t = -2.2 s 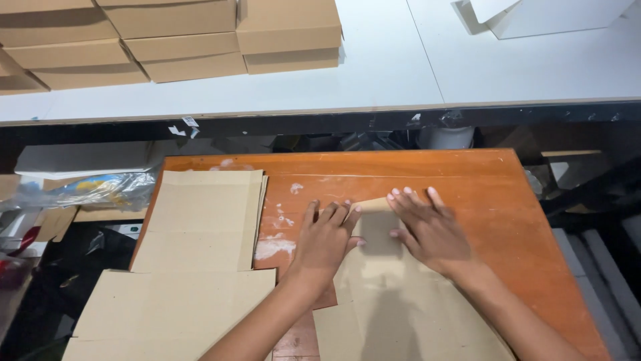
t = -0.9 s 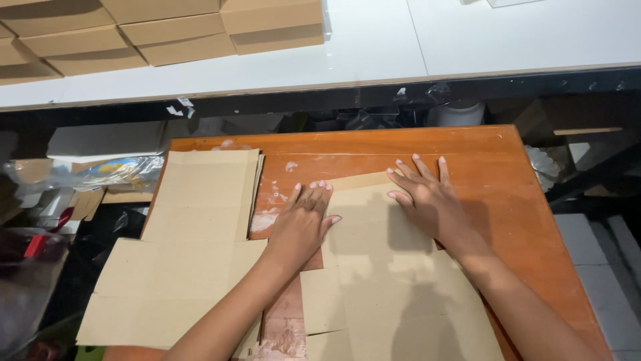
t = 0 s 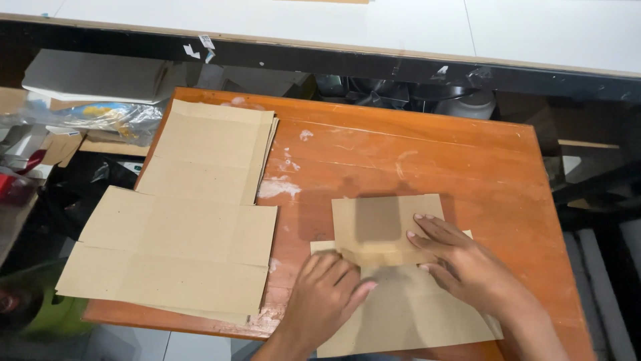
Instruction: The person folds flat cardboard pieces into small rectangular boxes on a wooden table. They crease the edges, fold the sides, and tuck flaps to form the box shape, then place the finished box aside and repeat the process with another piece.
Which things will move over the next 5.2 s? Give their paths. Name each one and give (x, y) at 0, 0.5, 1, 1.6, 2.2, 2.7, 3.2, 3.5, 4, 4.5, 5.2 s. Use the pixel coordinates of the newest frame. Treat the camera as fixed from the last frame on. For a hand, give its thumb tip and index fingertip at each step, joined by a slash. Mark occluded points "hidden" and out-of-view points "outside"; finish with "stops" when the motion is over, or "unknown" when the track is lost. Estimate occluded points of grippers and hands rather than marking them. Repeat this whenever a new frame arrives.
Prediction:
brown cardboard box blank: (396, 269) (398, 263) (394, 258) (396, 264) (397, 267) (401, 264) (402, 248) (396, 248) (404, 228) (414, 222) (414, 219)
left hand: (375, 282)/(354, 280) (381, 279)/(366, 235) (378, 274)/(369, 230) (381, 277)/(372, 232) (380, 276)/(371, 233) (376, 288)/(380, 233) (341, 150)/(342, 118) (327, 227)/(311, 195) (328, 307)/(318, 259) (360, 311)/(361, 278) (376, 335)/(392, 311)
right hand: (425, 266)/(409, 235) (356, 250)/(357, 203) (392, 237)/(401, 194) (383, 241)/(384, 200) (369, 239)/(369, 200) (472, 217)/(463, 187) (472, 230)/(484, 200) (428, 254)/(423, 218) (432, 256)/(434, 215) (385, 281)/(387, 235) (364, 265)/(385, 201)

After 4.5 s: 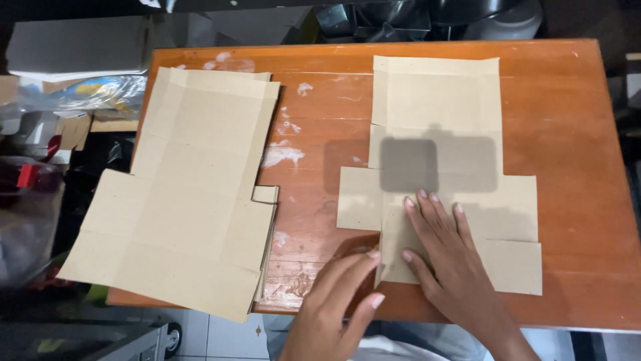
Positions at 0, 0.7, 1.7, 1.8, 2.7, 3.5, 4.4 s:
left hand: (377, 293)/(377, 256) (399, 309)/(416, 284) (392, 302)/(418, 282) (391, 309)/(416, 285) (395, 306)/(419, 288) (396, 304)/(421, 290) (441, 285)/(429, 239)
right hand: (406, 252)/(406, 202) (383, 234)/(403, 161) (379, 261)/(366, 192) (380, 245)/(379, 177) (375, 274)/(346, 194) (384, 245)/(373, 158) (395, 210)/(389, 143)

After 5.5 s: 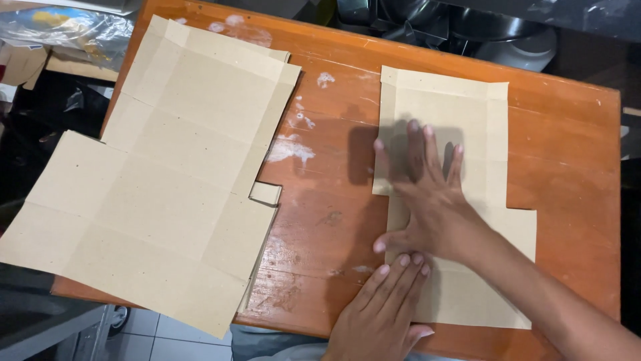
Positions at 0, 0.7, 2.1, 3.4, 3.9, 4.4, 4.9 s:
brown cardboard box blank: (448, 206) (450, 207) (447, 237) (447, 233) (447, 233) (455, 242) (452, 242)
left hand: (438, 328)/(424, 267) (436, 325)/(426, 269) (424, 278)/(402, 218) (423, 281)/(407, 224) (421, 282)/(410, 225) (422, 224)/(397, 159) (430, 236)/(411, 184)
right hand: (373, 249)/(377, 143) (376, 218)/(397, 111) (379, 192)/(417, 119) (373, 177)/(410, 92) (379, 161)/(415, 87) (464, 120)/(445, 106) (390, 159)/(422, 93)

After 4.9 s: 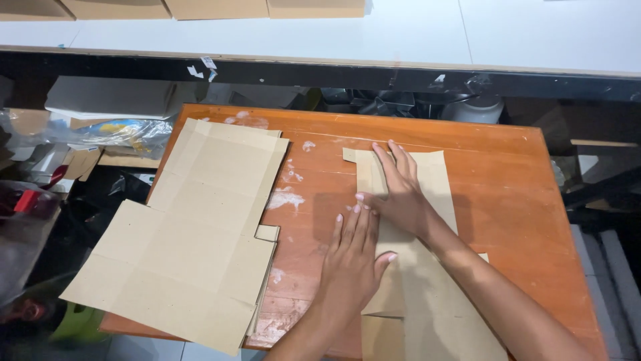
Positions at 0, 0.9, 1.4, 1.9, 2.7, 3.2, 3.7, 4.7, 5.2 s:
left hand: (396, 252)/(375, 213) (397, 257)/(377, 216) (396, 256)/(377, 215) (397, 251)/(378, 207) (380, 189)/(368, 160) (372, 200)/(366, 176) (373, 205)/(366, 184) (373, 203)/(365, 181) (387, 195)/(370, 163)
right hand: (357, 195)/(375, 147) (351, 172)/(372, 116) (357, 181)/(376, 129) (374, 144)/(388, 119) (394, 135)/(388, 132) (361, 157)/(375, 124) (354, 153)/(368, 117) (363, 137)/(367, 122) (459, 161)/(445, 146)

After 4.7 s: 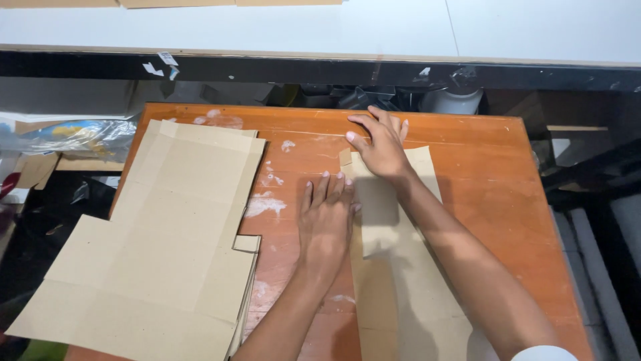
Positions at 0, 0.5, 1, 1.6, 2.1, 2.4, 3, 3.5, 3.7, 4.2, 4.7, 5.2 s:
brown cardboard box blank: (406, 256) (406, 255) (402, 254) (400, 256) (399, 255) (402, 255) (398, 254) (399, 256) (399, 257) (398, 257) (395, 256) (392, 255)
left hand: (359, 205)/(351, 181) (374, 198)/(355, 164) (388, 205)/(372, 174) (386, 200)/(375, 174) (391, 202)/(376, 181) (394, 200)/(374, 182) (390, 194)/(380, 168) (409, 208)/(396, 182) (410, 204)/(396, 183) (398, 196)/(398, 181) (404, 209)/(393, 188) (407, 216)/(408, 191)
right hand: (346, 135)/(349, 119) (444, 156)/(430, 142) (400, 162)/(400, 145) (397, 147)/(402, 116) (395, 150)/(403, 121) (396, 157)/(411, 122) (427, 175)/(422, 144) (405, 175)/(429, 140) (404, 169)/(421, 123) (401, 182)/(422, 129) (415, 250)/(424, 212) (414, 227)/(435, 215)

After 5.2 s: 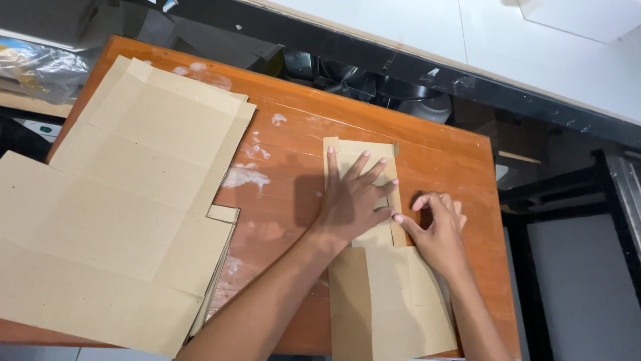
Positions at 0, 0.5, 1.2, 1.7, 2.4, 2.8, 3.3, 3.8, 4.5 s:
left hand: (395, 210)/(398, 186) (392, 206)/(400, 184) (393, 211)/(397, 189) (392, 231)/(408, 203) (384, 259)/(397, 239) (383, 257)/(397, 235) (392, 247)/(403, 225) (391, 238)/(402, 222) (394, 240)/(396, 232)
right hand: (395, 221)/(416, 213) (397, 239)/(418, 187) (430, 288)/(465, 245) (397, 291)/(393, 279) (407, 291)/(456, 237) (397, 261)/(444, 213) (429, 348)/(505, 311) (394, 317)/(431, 275) (407, 292)/(472, 246)

